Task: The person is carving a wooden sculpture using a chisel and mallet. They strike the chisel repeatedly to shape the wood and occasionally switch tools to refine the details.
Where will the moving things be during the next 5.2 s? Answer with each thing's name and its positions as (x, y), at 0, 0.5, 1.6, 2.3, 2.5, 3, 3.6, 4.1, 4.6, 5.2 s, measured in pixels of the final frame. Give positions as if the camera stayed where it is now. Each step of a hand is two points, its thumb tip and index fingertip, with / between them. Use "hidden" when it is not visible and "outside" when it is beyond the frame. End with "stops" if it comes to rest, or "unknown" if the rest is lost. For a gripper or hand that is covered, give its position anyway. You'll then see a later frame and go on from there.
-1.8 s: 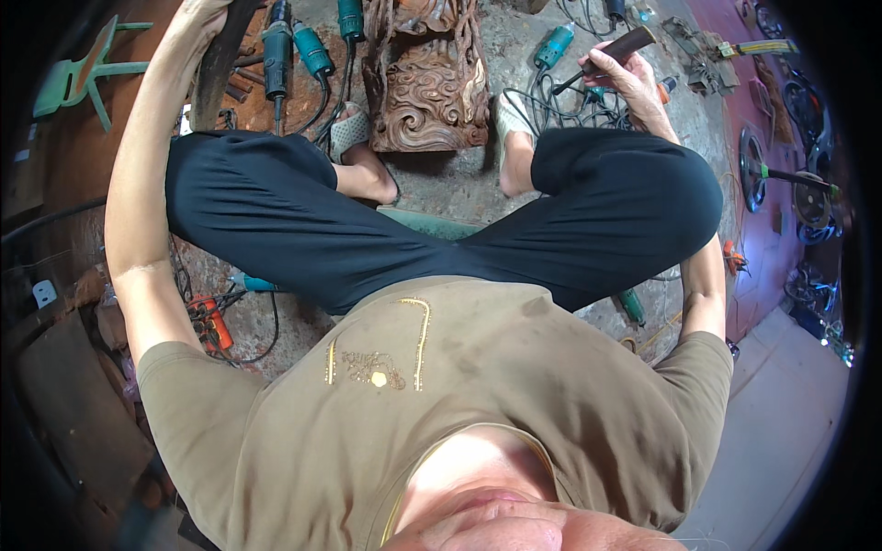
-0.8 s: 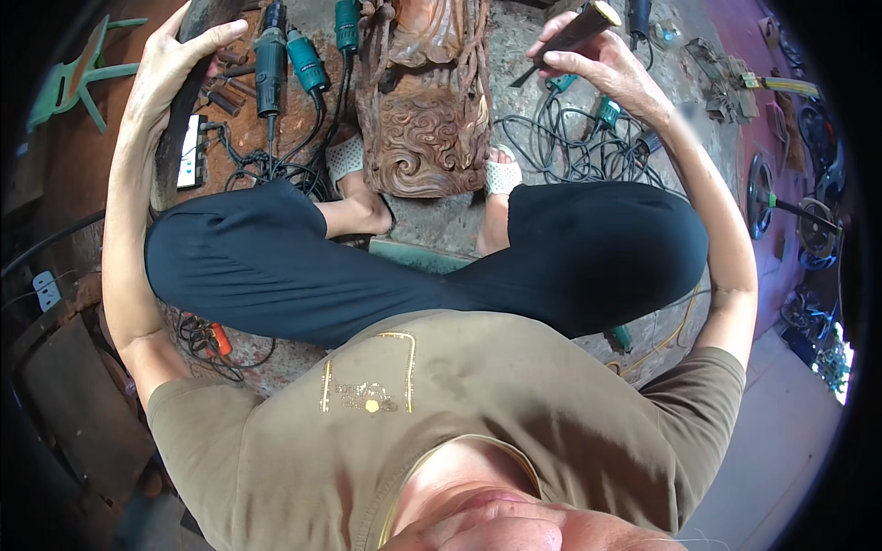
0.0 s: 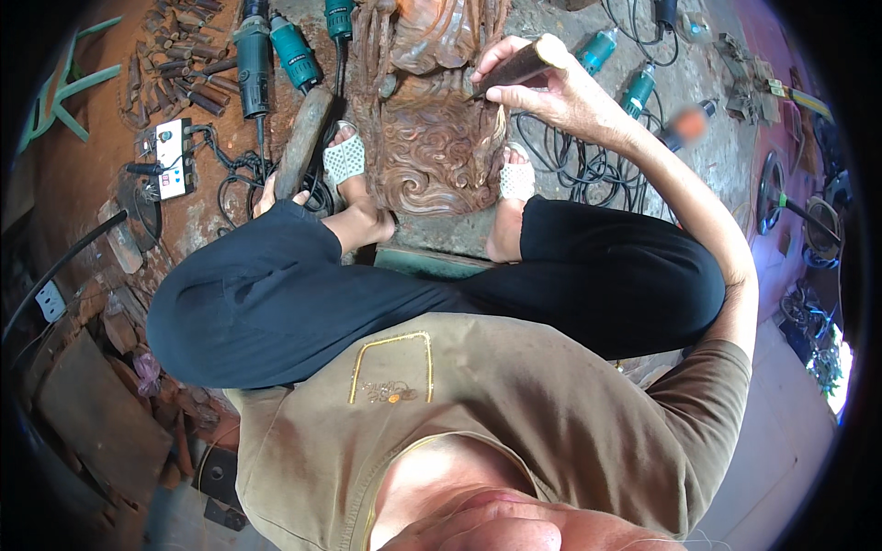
wooden club mallet: (300, 149) (299, 154) (191, 78) (293, 73) (300, 76) (279, 77) (289, 75) (283, 74) (305, 77) (302, 79)
wooden-handled chisel: (513, 69) (473, 42) (390, 53) (391, 52) (400, 51) (405, 44) (387, 53) (423, 38) (409, 55) (412, 58)
left hand: (314, 180)/(297, 164) (316, 183)/(300, 167) (232, 117)/(192, 57) (317, 132)/(277, 60) (311, 129)/(278, 56) (298, 127)/(261, 51) (296, 137)/(264, 64) (299, 135)/(261, 59) (308, 148)/(275, 69) (305, 149)/(275, 69)
right hand: (490, 98)/(482, 82) (456, 78)/(450, 56) (403, 89)/(394, 52) (409, 86)/(385, 55) (412, 80)/(389, 47) (419, 72)/(402, 41) (401, 85)/(395, 59) (433, 62)/(430, 40) (425, 82)/(418, 57) (419, 85)/(417, 65)

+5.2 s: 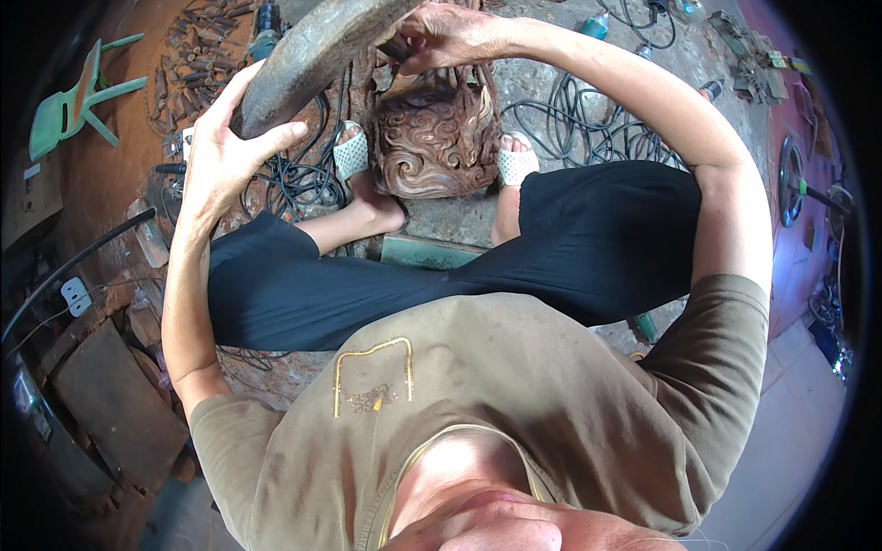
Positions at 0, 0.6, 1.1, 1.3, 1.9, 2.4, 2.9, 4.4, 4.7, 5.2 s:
wooden-handled chisel: (394, 47) (393, 49) (385, 57) (380, 62) (379, 57) (375, 53) (362, 51) (389, 49) (394, 51) (406, 46)
right hand: (403, 70)/(401, 53) (409, 70)/(412, 54) (399, 79)/(406, 59) (397, 85)/(400, 63) (404, 83)/(391, 65) (383, 83)/(383, 52) (378, 76)/(375, 56) (399, 78)/(393, 55) (401, 81)/(403, 58) (413, 77)/(435, 55)

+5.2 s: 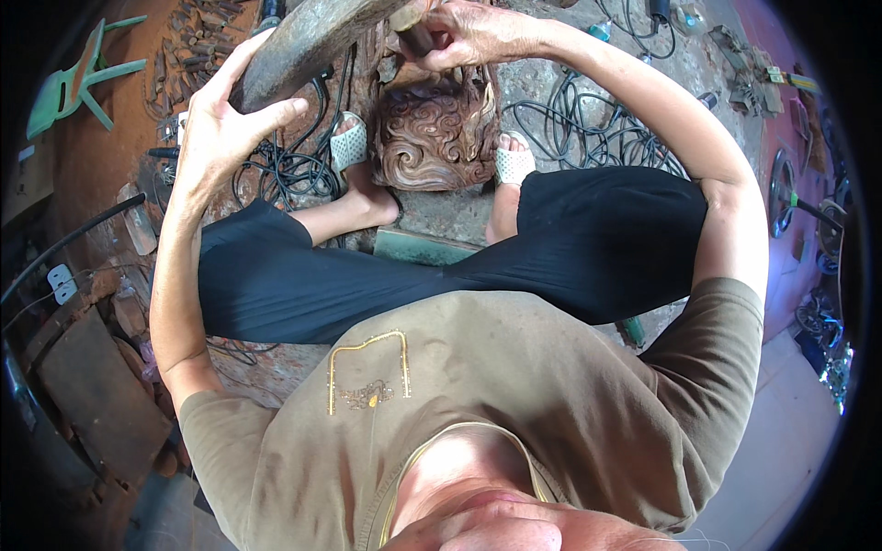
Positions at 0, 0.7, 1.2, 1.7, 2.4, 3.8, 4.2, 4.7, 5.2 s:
wooden club mallet: (292, 55) (311, 57) (315, 57) (248, 45) (182, 69) (281, 132) stops
wooden-handled chisel: (416, 37) (426, 33) (424, 43) (426, 10) (447, 91) (403, 55) (376, 88) (367, 95) (364, 94)
left hand: (295, 105)/(279, 35) (314, 112)/(295, 37) (307, 113)/(294, 38) (265, 86)/(237, 28) (205, 111)/(184, 65) (270, 118)/(243, 60) (412, 78)/(404, 61) (401, 84)/(396, 72) (401, 80)/(396, 68)
right hand: (421, 68)/(443, 48) (432, 56)/(421, 33) (414, 74)/(406, 47) (424, 31)/(413, 1) (455, 88)/(430, 72) (415, 77)/(412, 54) (458, 36)/(445, 11) (460, 83)/(472, 41) (463, 80)/(473, 42)

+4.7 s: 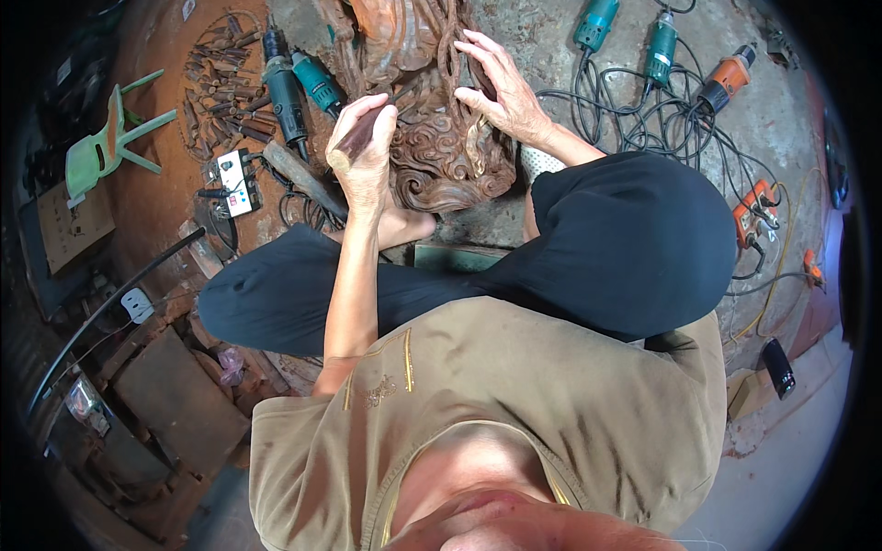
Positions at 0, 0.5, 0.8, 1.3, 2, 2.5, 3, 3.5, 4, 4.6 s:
wooden-handled chisel: (361, 132) (358, 131) (337, 132) (367, 133) (363, 132) (375, 136) (367, 134) (370, 139) (362, 134) (373, 128)
left hand: (392, 113)/(384, 102) (392, 108)/(383, 98) (375, 105)/(367, 97) (397, 113)/(390, 101) (399, 113)/(394, 103) (400, 111)/(396, 104) (394, 119)/(391, 109) (399, 124)/(397, 114) (396, 112)/(390, 102) (403, 118)/(398, 105)

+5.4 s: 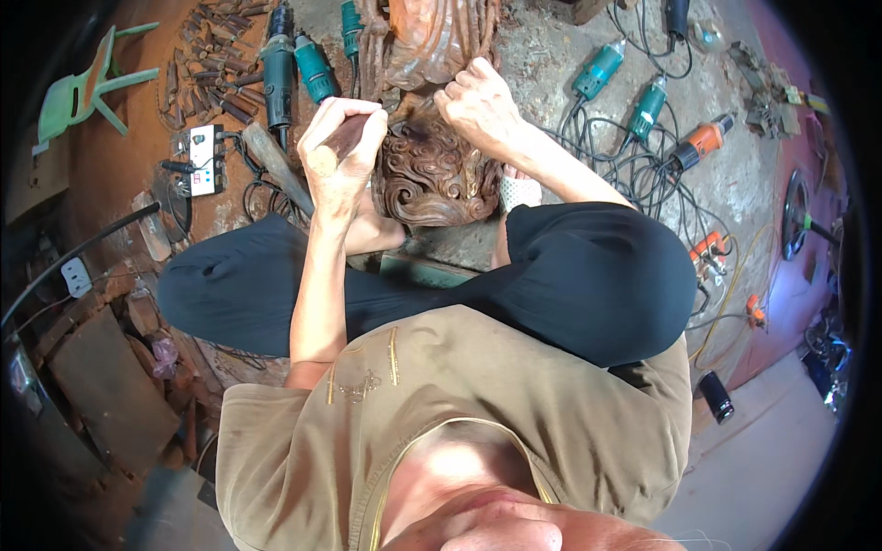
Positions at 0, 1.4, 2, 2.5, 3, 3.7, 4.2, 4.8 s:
wooden-handled chisel: (345, 138) (389, 152) (399, 153) (400, 165) (368, 147) (374, 148) (369, 141) (384, 133)
left hand: (382, 120)/(377, 113) (417, 139)/(411, 123) (423, 145)/(421, 130) (423, 148)/(427, 133) (407, 136)/(400, 117) (412, 140)/(406, 123) (408, 133)/(406, 121) (415, 127)/(414, 113)
right hand: (447, 109)/(451, 107) (485, 87)/(488, 74) (474, 95)/(483, 79) stops

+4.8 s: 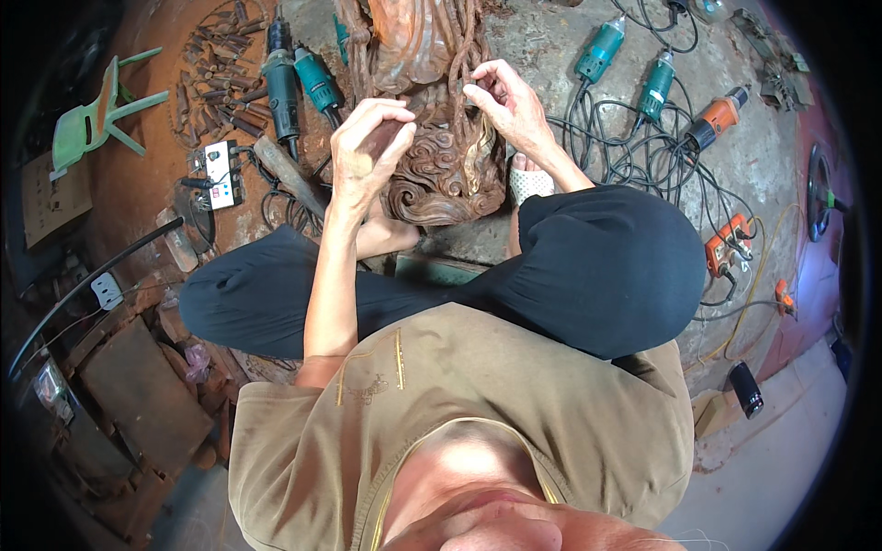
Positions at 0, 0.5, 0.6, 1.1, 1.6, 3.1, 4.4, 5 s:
wooden-handled chisel: (378, 141) (359, 132) (351, 141) (350, 108) (368, 106) (350, 98) (347, 159) (347, 131)
left hand: (409, 131)/(405, 118) (398, 124)/(395, 114) (394, 130)/(392, 119) (391, 113)/(388, 108) (401, 114)/(398, 109) (380, 110)/(381, 103) (369, 155)/(371, 144) (374, 138)/(379, 123)
right hand: (462, 96)/(475, 80) (453, 106)/(475, 76) (453, 106)/(475, 75) (457, 106)/(480, 74) (446, 149)/(441, 123) stops

